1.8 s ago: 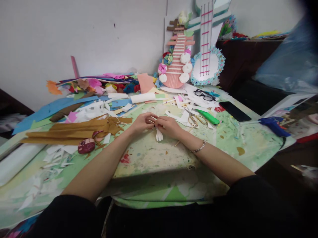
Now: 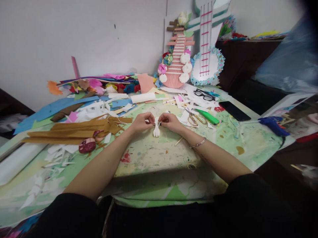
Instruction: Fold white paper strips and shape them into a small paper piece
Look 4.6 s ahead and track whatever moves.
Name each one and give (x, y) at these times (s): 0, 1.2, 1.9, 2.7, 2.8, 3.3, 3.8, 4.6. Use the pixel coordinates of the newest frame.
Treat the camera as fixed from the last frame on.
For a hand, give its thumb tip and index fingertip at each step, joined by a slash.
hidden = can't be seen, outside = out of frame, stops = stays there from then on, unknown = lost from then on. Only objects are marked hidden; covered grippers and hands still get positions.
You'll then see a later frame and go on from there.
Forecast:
folded white paper piece: (157, 128) (160, 113) (159, 112) (158, 117) (158, 117) (157, 120) (154, 122) (158, 129)
left hand: (153, 125)/(154, 123) (156, 118)/(157, 118) (153, 116)/(150, 113) (154, 118)/(155, 115) (154, 118)/(154, 115) (154, 120)/(155, 117) (152, 119)/(149, 115) (157, 125)/(156, 122)
right hand: (161, 124)/(159, 122) (161, 117)/(161, 114) (161, 114)/(164, 115) (162, 121)/(163, 123) (162, 121)/(162, 124) (160, 126)/(160, 128) (161, 125)/(163, 126) (157, 122)/(161, 121)

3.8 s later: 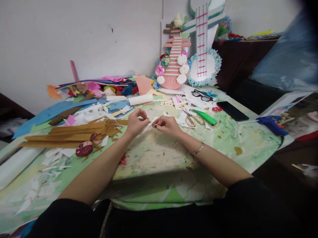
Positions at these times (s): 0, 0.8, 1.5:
folded white paper piece: (151, 124) (155, 131) (156, 132)
left hand: (148, 121)/(146, 117) (153, 127)/(153, 124) (153, 124)/(153, 123)

